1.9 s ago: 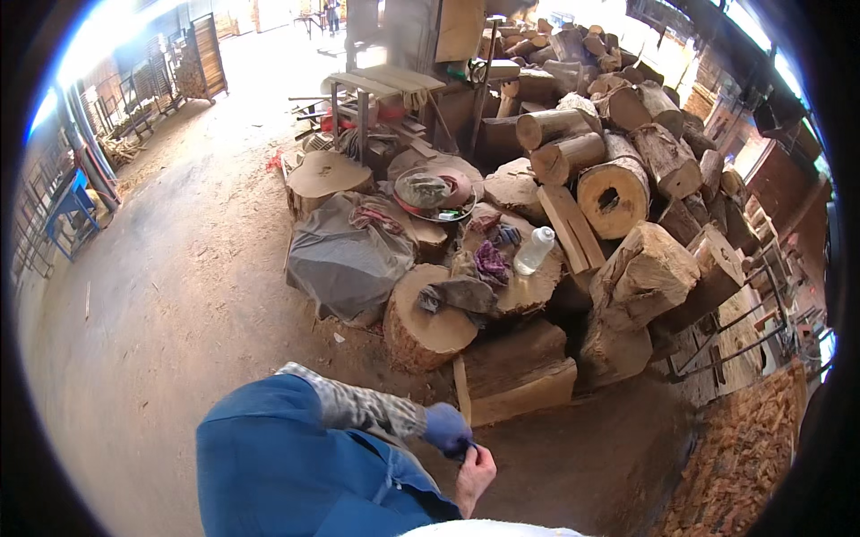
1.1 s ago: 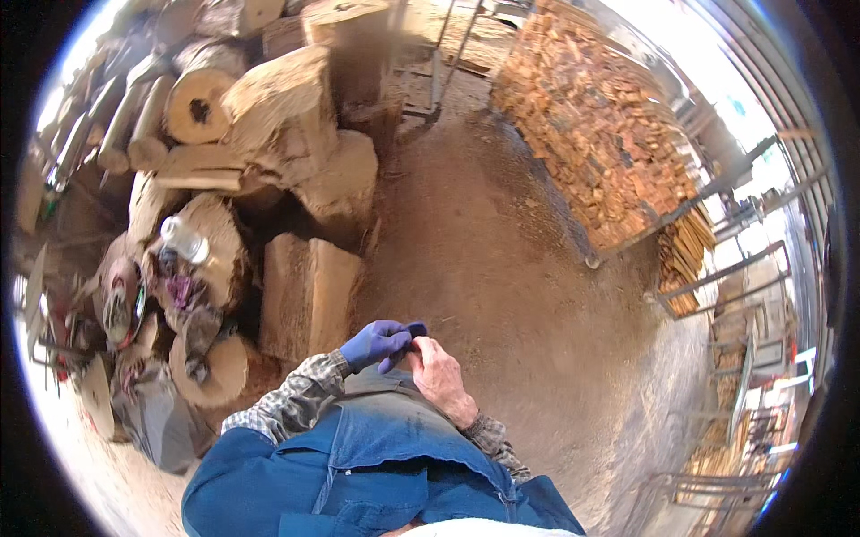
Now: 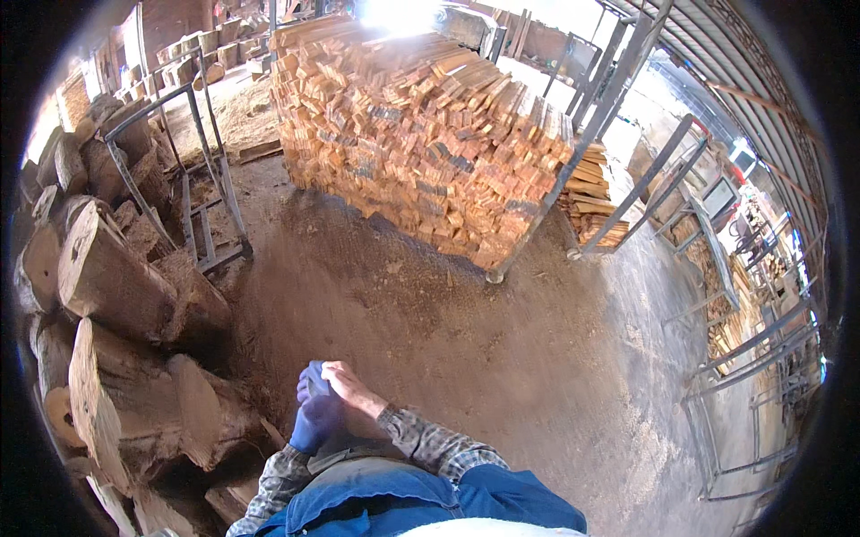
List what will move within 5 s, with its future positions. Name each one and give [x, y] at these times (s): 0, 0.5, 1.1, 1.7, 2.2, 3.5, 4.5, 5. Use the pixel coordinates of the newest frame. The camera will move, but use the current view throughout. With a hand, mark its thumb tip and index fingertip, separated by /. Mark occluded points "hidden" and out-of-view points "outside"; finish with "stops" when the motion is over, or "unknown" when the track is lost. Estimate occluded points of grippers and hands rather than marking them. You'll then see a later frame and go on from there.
left hand: [334, 406]/[336, 405] [295, 314]/[297, 316] [282, 245]/[281, 250] [271, 198]/[264, 201] [258, 174]/[255, 180] [248, 107]/[244, 114] [243, 84]/[243, 90] [253, 73]/[253, 77]
right hand: [321, 371]/[323, 378] [297, 327]/[293, 326] [272, 260]/[272, 266] [279, 200]/[275, 203] [256, 169]/[253, 169] [230, 91]/[222, 101] [237, 85]/[234, 91] [253, 81]/[254, 84]

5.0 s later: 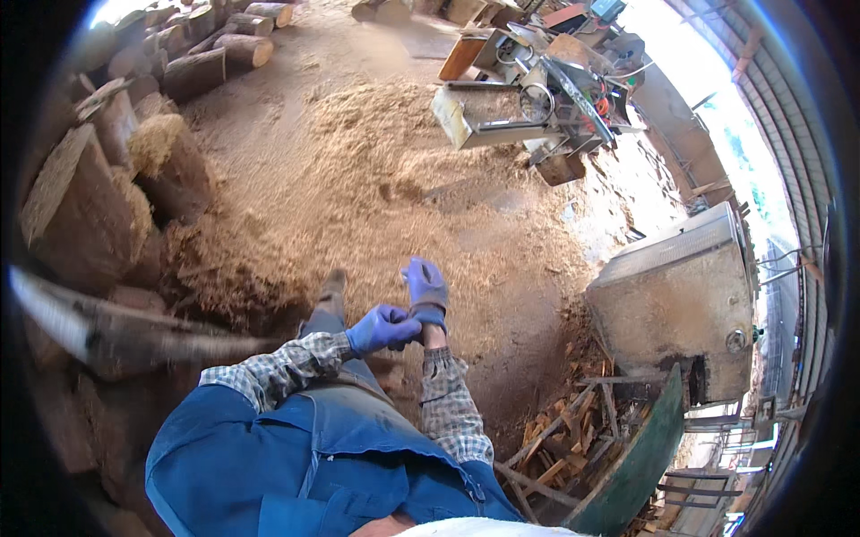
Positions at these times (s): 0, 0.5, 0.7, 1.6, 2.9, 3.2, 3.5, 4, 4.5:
left hand: [419, 330]/[411, 343] [423, 211]/[410, 220] [405, 196]/[396, 204] [469, 135]/[462, 138] [515, 87]/[510, 93] [521, 91]/[513, 98] [525, 104]/[524, 110] [517, 117]/[520, 118] [509, 105]/[506, 107]
right hand: [414, 262]/[411, 261] [398, 206]/[403, 211] [394, 208]/[396, 214] [470, 88]/[447, 86] [538, 58]/[536, 63] [528, 61]/[537, 60] [518, 73]/[525, 71] [517, 94]/[516, 100] [495, 111]/[494, 113]

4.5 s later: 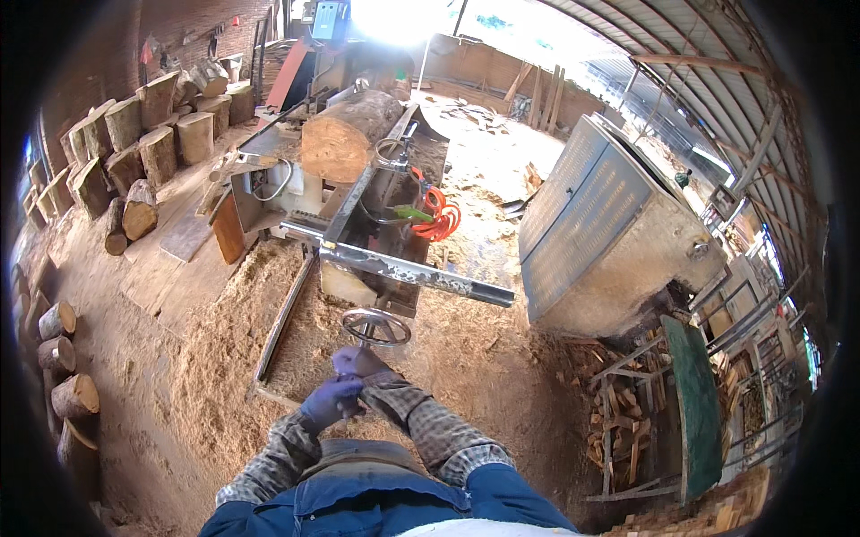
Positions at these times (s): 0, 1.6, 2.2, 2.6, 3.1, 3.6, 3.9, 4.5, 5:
metal sawmill log carriage: [383, 222] [383, 222] [387, 224] [382, 227] [379, 223] [372, 221] [368, 216] [373, 202] [375, 187]
chrome handwheel: [376, 326] hidden [380, 331] [382, 341] [366, 329] [364, 331] [360, 324] [366, 299] [371, 275]
large thick log: [345, 138] [345, 138] [346, 136] [344, 141] [341, 133] [328, 137] [325, 135] [332, 131] [340, 125]
left hand: [355, 384]/[356, 390] [380, 363]/[376, 338] [394, 314]/[379, 316] [389, 315]/[378, 315] [352, 292]/[351, 294] [356, 292]/[354, 298] [345, 285]/[346, 290] [348, 258]/[351, 268] [352, 236]/[356, 247]
right hand: [334, 362]/[333, 359] [426, 295]/[374, 284] [461, 282]/[473, 267] [479, 286]/[487, 283] [466, 278]/[474, 276] [473, 274]/[477, 270] [471, 267]/[473, 265] [469, 246]/[470, 246] [462, 225]/[467, 228]

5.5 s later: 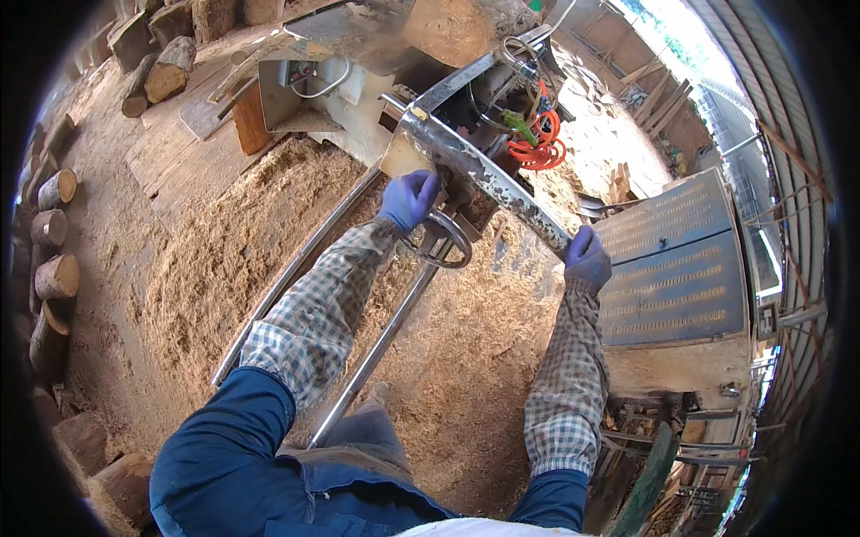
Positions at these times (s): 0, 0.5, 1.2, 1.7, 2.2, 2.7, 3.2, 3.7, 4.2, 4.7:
metal sawmill log carriage: [486, 124] [496, 109] [505, 100] [515, 91] [521, 85] [529, 74] [532, 73] [539, 68] [534, 70] [524, 75]
chrome handwheel: [437, 238] [448, 213] [463, 187] [466, 163] [471, 149] [490, 130] [504, 113] [518, 111] [508, 127] [467, 143]
large thick log: [460, 26] [465, 35] hidden hidden hidden hidden hidden hidden [524, 18] [531, 14]
left hand: [434, 178]/[432, 189] [447, 153]/[444, 165] [463, 130]/[461, 142] [464, 107]/[463, 119] [470, 93]/[471, 105] [490, 79]/[488, 89] [509, 68]/[506, 78] [517, 73]/[514, 82] [501, 92]/[498, 97] [458, 104]/[457, 108]
right hand: [584, 229]/[581, 239] [587, 205]/[587, 209] [595, 181]/[598, 186] [591, 155]/[594, 164] [592, 141]/[592, 150] [599, 123]/[600, 132] [603, 110]/[606, 117] [602, 113]/[605, 128] [591, 122]/[590, 137] [568, 135]/[569, 153]

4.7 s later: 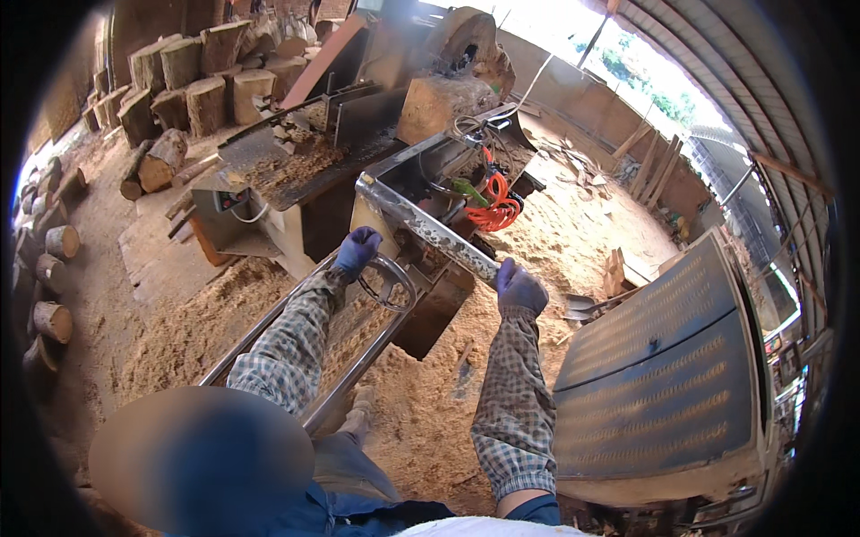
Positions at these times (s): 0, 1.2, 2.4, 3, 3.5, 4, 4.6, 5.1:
metal sawmill log carriage: [441, 191] [306, 310] [296, 281] [336, 250] [353, 229] [382, 206] [415, 183] [435, 171]
chrome handwheel: [386, 281] [248, 426] [258, 388] [291, 349] [311, 322] [342, 288] [365, 257] [390, 233]
large thick log: [443, 107] [277, 173] [263, 153] [295, 158] hidden hidden hidden hidden
left hand: [373, 236]/[374, 239] [303, 440]/[290, 420] [242, 325]/[256, 334] [281, 286]/[290, 301] [305, 259]/[314, 271] [340, 226]/[343, 240] [363, 197]/[367, 212] [389, 176]/[393, 190]
right hand: [502, 260]/[507, 280] [408, 439]/[420, 451] [388, 403]/[400, 420] [431, 344]/[443, 358] [457, 303]/[469, 316] [486, 260]/[497, 275] [495, 227]/[501, 240] [509, 201]/[520, 210]

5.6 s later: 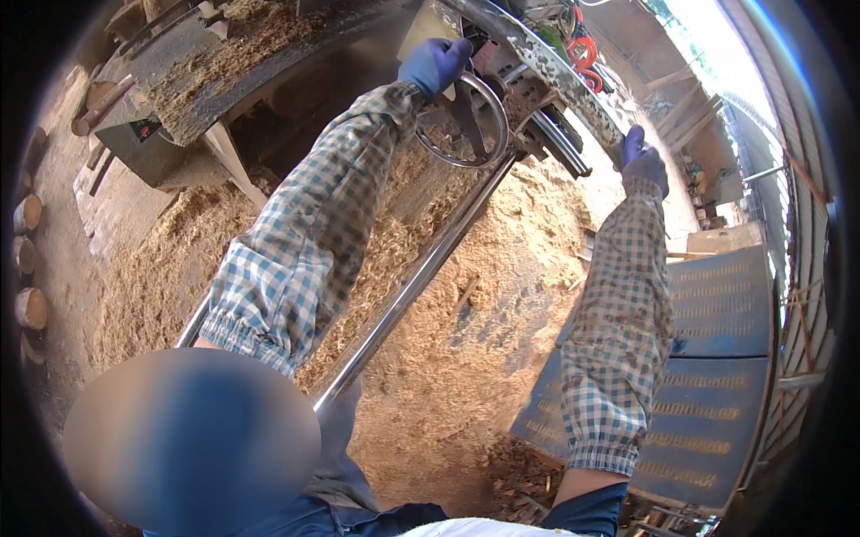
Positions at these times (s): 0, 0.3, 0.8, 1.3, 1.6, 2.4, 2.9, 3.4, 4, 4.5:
metal sawmill log carriage: [531, 40] [534, 48] [500, 44] [444, 47] [431, 101] [156, 399] [93, 403] [104, 372] [140, 274] [215, 194]
chrome handwheel: [461, 118] [466, 127] [400, 166] [292, 234] [249, 336] [182, 453] [167, 451] [163, 431] [186, 394] [214, 352]
large thick log: hidden hidden outside outside outside hidden hidden hidden hidden [137, 7]
left hand: [469, 45]/[461, 64] [474, 59]/[466, 80] [411, 93]/[413, 105] [283, 140]/[282, 148] [310, 333]/[289, 314] [267, 510]/[242, 469] [144, 437]/[153, 401] [115, 384]/[145, 371] [137, 328]/[169, 319] [168, 268]/[205, 260]
right hand: [635, 125]/[635, 151] [628, 135]/[624, 158] [603, 164]/[597, 196] [554, 231]/[541, 272] [516, 379]/[500, 389] outside outside outside [390, 508]/[413, 503] [482, 428]/[493, 432]

